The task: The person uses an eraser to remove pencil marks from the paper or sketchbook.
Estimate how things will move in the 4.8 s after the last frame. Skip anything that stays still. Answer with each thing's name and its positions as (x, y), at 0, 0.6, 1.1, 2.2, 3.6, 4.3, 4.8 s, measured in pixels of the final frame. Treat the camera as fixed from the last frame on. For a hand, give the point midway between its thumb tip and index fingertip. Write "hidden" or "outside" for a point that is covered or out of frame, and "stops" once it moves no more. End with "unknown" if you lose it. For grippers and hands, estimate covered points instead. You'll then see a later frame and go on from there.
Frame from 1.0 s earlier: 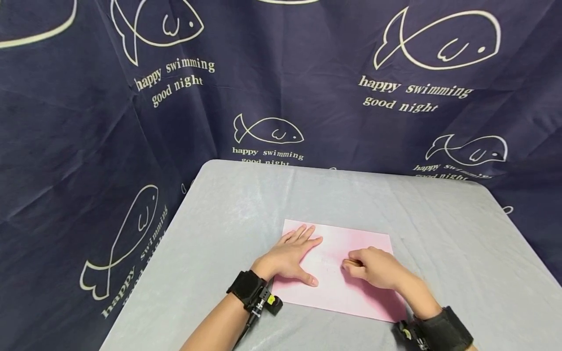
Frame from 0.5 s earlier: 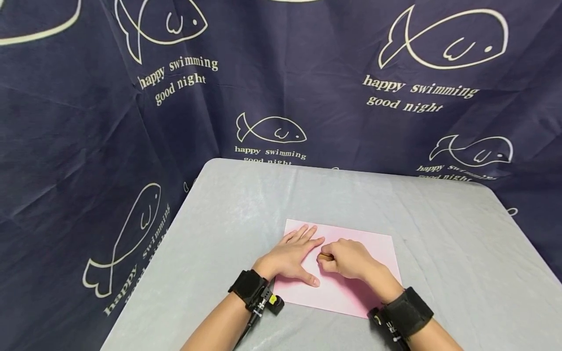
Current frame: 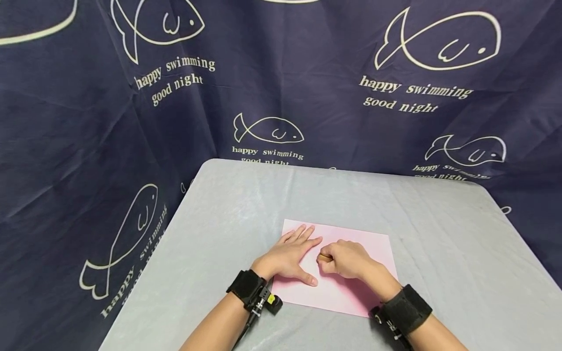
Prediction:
small eraser in paper sleeve: (324, 257) (340, 260) (355, 263) (335, 259) (357, 261) (345, 255) (325, 258)
right hand: (328, 269) (343, 270) (360, 272) (336, 268) (358, 272) (346, 263) (325, 266)

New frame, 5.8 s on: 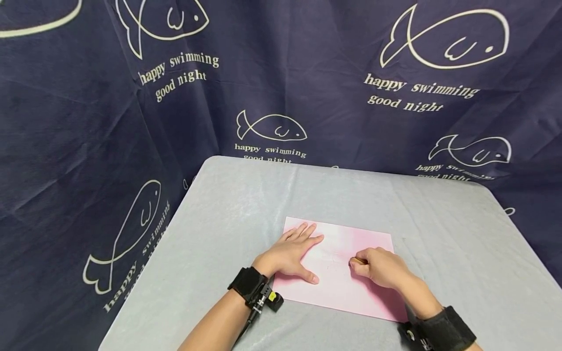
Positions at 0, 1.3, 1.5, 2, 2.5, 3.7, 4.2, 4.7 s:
small eraser in paper sleeve: (357, 261) (327, 256) (332, 257) (351, 260) (338, 253) (334, 255) (355, 259) (346, 250)
right hand: (358, 270) (329, 266) (336, 268) (355, 270) (336, 261) (332, 262) (351, 265) (338, 255)

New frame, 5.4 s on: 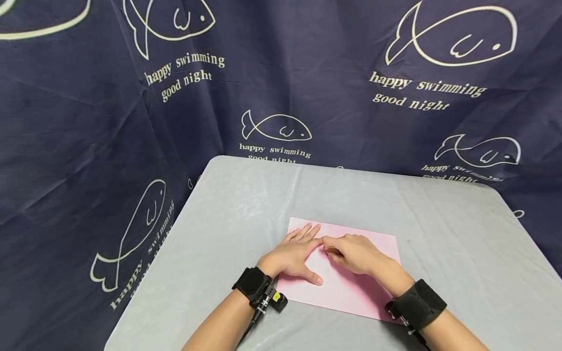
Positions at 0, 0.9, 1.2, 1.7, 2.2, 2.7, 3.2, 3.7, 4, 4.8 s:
small eraser in paper sleeve: (333, 252) (358, 258) (367, 260) (357, 254) (342, 253) (351, 255) (367, 259) (370, 260) (350, 248) (339, 248)
right hand: (325, 257) (355, 266) (362, 267) (350, 258) (336, 259) (346, 262) (362, 265) (363, 263) (342, 253) (332, 255)

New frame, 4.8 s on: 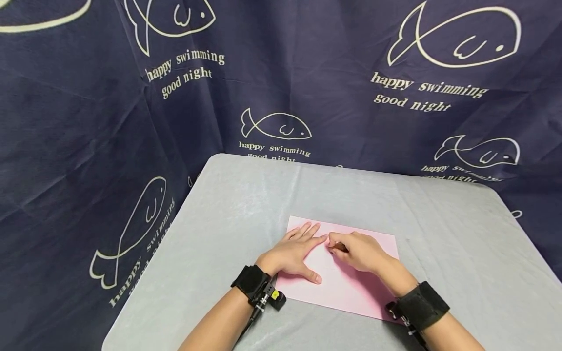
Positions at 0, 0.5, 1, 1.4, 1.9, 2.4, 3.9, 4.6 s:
small eraser in paper sleeve: (337, 247) (355, 250) (370, 254) (370, 253) (334, 243) (332, 248) (332, 252) (348, 259)
right hand: (331, 254) (349, 259) (364, 261) (363, 259) (328, 247) (325, 252) (326, 257) (343, 264)

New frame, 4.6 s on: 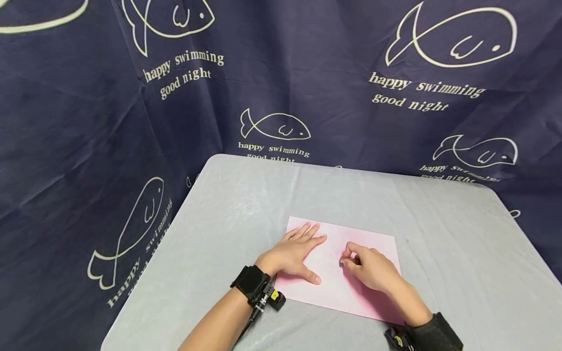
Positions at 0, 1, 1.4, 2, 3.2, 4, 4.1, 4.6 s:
small eraser in paper sleeve: (347, 260) (344, 248) (335, 247) (352, 253) (345, 234) (339, 238) (340, 238) hidden
right hand: (342, 265) (339, 252) (329, 251) (345, 257) (343, 236) stops

